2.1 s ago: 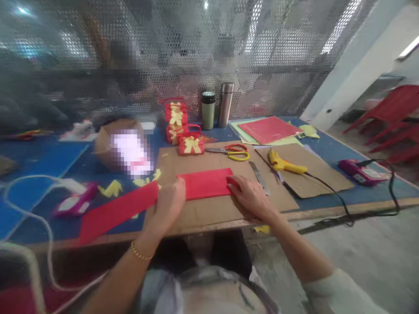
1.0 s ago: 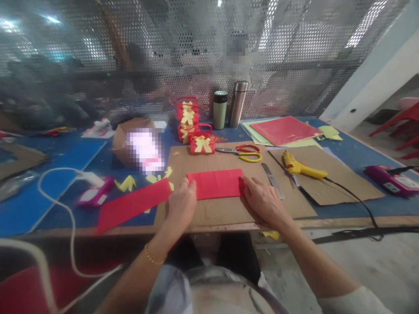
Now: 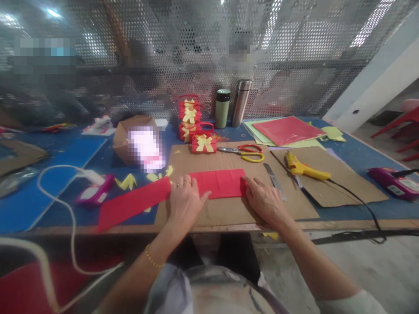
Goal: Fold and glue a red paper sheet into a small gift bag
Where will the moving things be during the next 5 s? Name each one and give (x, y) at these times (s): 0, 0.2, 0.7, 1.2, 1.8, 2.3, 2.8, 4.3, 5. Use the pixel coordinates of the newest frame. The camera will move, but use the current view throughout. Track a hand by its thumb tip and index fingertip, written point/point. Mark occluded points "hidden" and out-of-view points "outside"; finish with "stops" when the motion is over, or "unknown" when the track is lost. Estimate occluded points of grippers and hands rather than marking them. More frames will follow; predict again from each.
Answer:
left hand: (207, 191)/(192, 182) (197, 188)/(199, 183) (201, 191)/(218, 185) (203, 192)/(219, 185) (199, 191)/(217, 185) (212, 194)/(217, 188) (228, 192)/(221, 191) (217, 195)/(212, 200) (204, 196)/(199, 201)
right hand: (248, 187)/(243, 179) (248, 187)/(242, 181) (247, 187)/(239, 179) (233, 204)/(222, 197) (255, 201)/(247, 204) (251, 200)/(251, 204) (252, 198)/(251, 204) (255, 194)/(251, 194) (254, 194)/(251, 195)

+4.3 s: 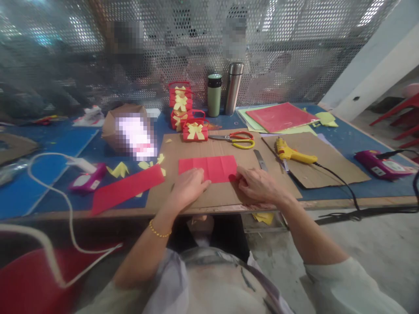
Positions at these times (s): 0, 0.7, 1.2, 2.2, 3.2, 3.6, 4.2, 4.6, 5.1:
left hand: (206, 181)/(201, 185) (193, 182)/(188, 187) (186, 182)/(183, 187) (173, 181)/(177, 180) (219, 196)/(219, 183) (217, 195)/(219, 184) (217, 194)/(218, 183) (216, 190)/(218, 182) (216, 190)/(218, 182)
right hand: (243, 179)/(240, 179) (242, 180)/(240, 180) (243, 180)/(240, 180) (225, 185)/(231, 182) (225, 181)/(238, 183) (231, 180)/(241, 182) (240, 178)/(246, 184) (236, 173)/(236, 178) (227, 180)/(236, 183)

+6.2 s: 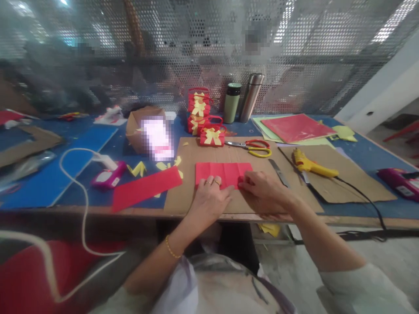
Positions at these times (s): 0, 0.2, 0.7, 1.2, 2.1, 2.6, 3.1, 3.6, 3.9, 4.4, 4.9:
red gift bag with yellow bow: (212, 137) (212, 137) (212, 137) (212, 137) (212, 137) (212, 137) (212, 137) (206, 134) (191, 97) (189, 108) (175, 107)
left hand: (232, 198)/(231, 190) (222, 188)/(224, 185) (229, 186)/(217, 193) (208, 187)/(198, 194) (235, 207)/(233, 182) (233, 204)/(231, 183) (233, 205)/(231, 184) stops
right hand: (241, 184)/(245, 186) (242, 184)/(247, 188) (242, 184)/(246, 185) (242, 184)/(246, 186) (242, 184)/(245, 185) (250, 186)/(254, 190) (229, 127)/(231, 133) (216, 126)/(219, 126) (210, 90)/(215, 93) (211, 107)/(211, 108) (212, 118)/(214, 114)

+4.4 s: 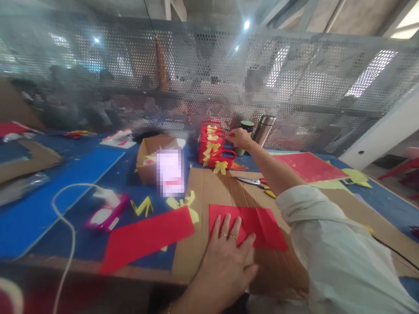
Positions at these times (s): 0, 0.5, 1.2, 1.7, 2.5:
red gift bag with yellow bow: (221, 164) (221, 164) (210, 163) stops
right hand: (225, 139)/(225, 139) (226, 150)/(228, 146) (221, 154)/(222, 156) (200, 160)/(198, 162) (193, 134)/(190, 135)

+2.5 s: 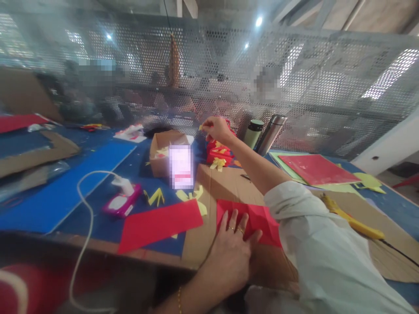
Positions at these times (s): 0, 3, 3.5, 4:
creased red paper sheet: (249, 222) (245, 215) stops
right hand: (203, 130)/(200, 131) (253, 137)/(250, 135) (247, 138)/(256, 143) (268, 204)/(268, 210)

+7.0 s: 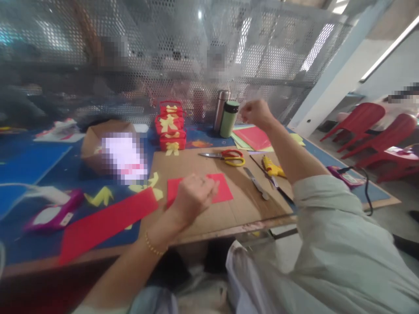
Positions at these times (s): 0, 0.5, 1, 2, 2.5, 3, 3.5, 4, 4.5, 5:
creased red paper sheet: (200, 190) (198, 190) (203, 197) (213, 211) (208, 206) (210, 209) (209, 208) stops
left hand: (216, 182)/(209, 195) (204, 223)/(201, 202) (205, 236)/(203, 209) (203, 239)/(203, 224) (202, 227)/(205, 225) (194, 226)/(197, 225) (195, 223)/(194, 232) (196, 220)/(193, 230) stops
right hand: (239, 112)/(240, 115) (214, 215)/(207, 198) (227, 224)/(219, 205) (235, 229)/(229, 221) (235, 226)/(229, 224) (231, 225)/(225, 221) (221, 219)/(223, 226) (223, 216)/(225, 220) (223, 216)/(227, 221) (225, 216)/(229, 222)

